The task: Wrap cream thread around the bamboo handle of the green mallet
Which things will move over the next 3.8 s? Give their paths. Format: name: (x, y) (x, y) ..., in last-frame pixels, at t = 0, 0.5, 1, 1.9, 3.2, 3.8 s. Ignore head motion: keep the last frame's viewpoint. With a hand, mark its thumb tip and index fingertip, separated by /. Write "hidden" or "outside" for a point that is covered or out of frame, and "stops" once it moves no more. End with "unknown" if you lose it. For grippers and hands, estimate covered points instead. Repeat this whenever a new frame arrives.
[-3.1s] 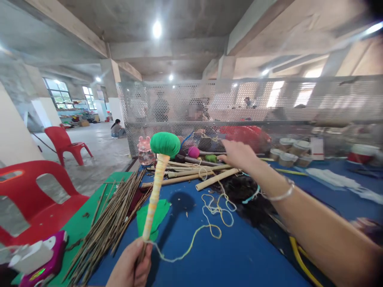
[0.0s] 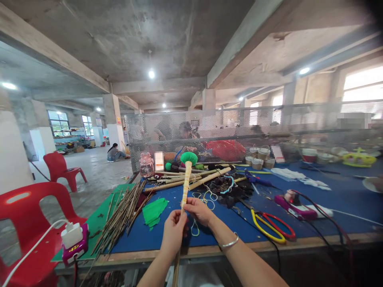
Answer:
left hand: (187, 212)/(184, 215) (182, 210)/(181, 216) (172, 207)/(169, 206) (187, 217)/(183, 218) (184, 213)/(181, 213) (182, 211)/(182, 215)

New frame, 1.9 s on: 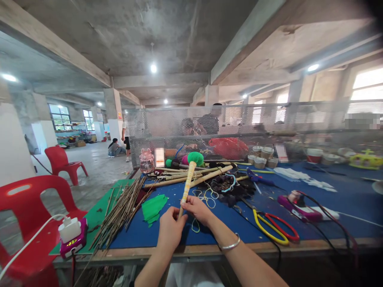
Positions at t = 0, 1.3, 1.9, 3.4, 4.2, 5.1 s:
left hand: (188, 214)/(184, 215) (185, 210)/(182, 210) stops

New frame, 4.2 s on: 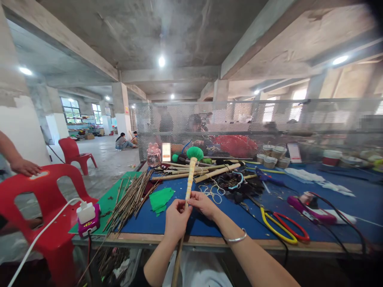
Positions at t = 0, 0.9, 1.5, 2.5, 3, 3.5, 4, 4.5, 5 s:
left hand: (191, 205)/(188, 205) (190, 203)/(189, 205) (192, 205)/(187, 204) (189, 203)/(178, 192) (191, 204)/(188, 207) (189, 202)/(191, 207) (189, 203)/(189, 205) stops

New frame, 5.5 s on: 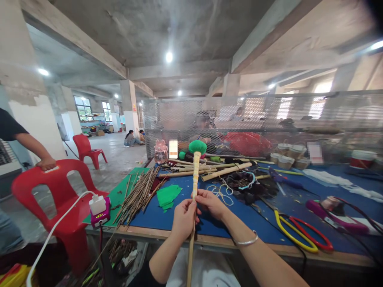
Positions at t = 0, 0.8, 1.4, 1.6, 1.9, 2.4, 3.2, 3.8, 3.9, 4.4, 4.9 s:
left hand: (197, 199)/(198, 206) (197, 200)/(198, 205) (196, 200)/(197, 206) (197, 199)/(195, 202) (198, 202)/(192, 200) (196, 199)/(196, 202) (192, 197)/(192, 204) (194, 199)/(190, 202) (194, 199)/(190, 202) (163, 177)/(174, 176) (157, 178)/(166, 177)
right hand: (195, 198)/(193, 198) (195, 199)/(195, 198) (194, 198)/(193, 197) (194, 199)/(195, 197) (193, 198)/(192, 197) (194, 198)/(191, 197) (194, 200)/(190, 198) (194, 201)/(190, 197) (194, 201)/(191, 198) (188, 200)/(188, 200) (183, 203)/(179, 198)

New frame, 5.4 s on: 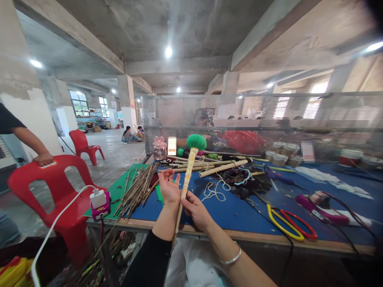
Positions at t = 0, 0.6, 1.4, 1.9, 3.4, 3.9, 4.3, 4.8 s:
green-headed bamboo mallet: (186, 183) (185, 184) (191, 177) (191, 181) (190, 180) (192, 181) (197, 183) (199, 177)
cream thread: (214, 191) (214, 191) (219, 184) (219, 189) stops
left hand: (158, 173)/(167, 172) (160, 174)/(168, 173) (194, 191)/(189, 190) (193, 191)/(190, 195) (191, 191)/(190, 197) (193, 192)/(190, 194) (187, 189)/(187, 191) (186, 190)/(187, 193)
right hand: (181, 198)/(178, 194) (180, 199)/(177, 195) (188, 182)/(190, 183) (187, 186)/(190, 188) (189, 187)/(188, 187) (189, 188)/(190, 187) (194, 181)/(198, 187) (196, 178)/(199, 183)

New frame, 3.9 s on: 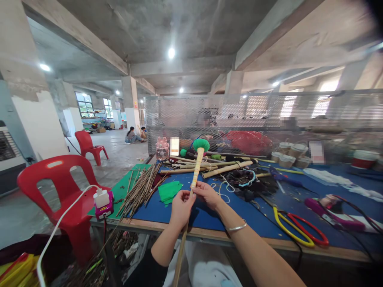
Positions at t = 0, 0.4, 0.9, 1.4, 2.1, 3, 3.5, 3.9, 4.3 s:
green-headed bamboo mallet: (194, 182) (200, 184) (202, 178) (199, 177) (201, 176) (198, 178) (195, 181) (189, 180) (189, 181)
left hand: (195, 194)/(192, 196) (190, 190)/(190, 193) (189, 191)/(190, 194) (201, 192)/(196, 190) (202, 196)/(197, 193) (199, 192)/(197, 194) (192, 189)/(193, 193) stops
right hand: (191, 190)/(192, 188) (197, 182)/(200, 188) (199, 180)/(201, 184) (197, 181)/(199, 185) (197, 179)/(199, 182) (196, 188)/(194, 184) (193, 191)/(190, 188) (192, 190)/(192, 190) (193, 192)/(195, 192)

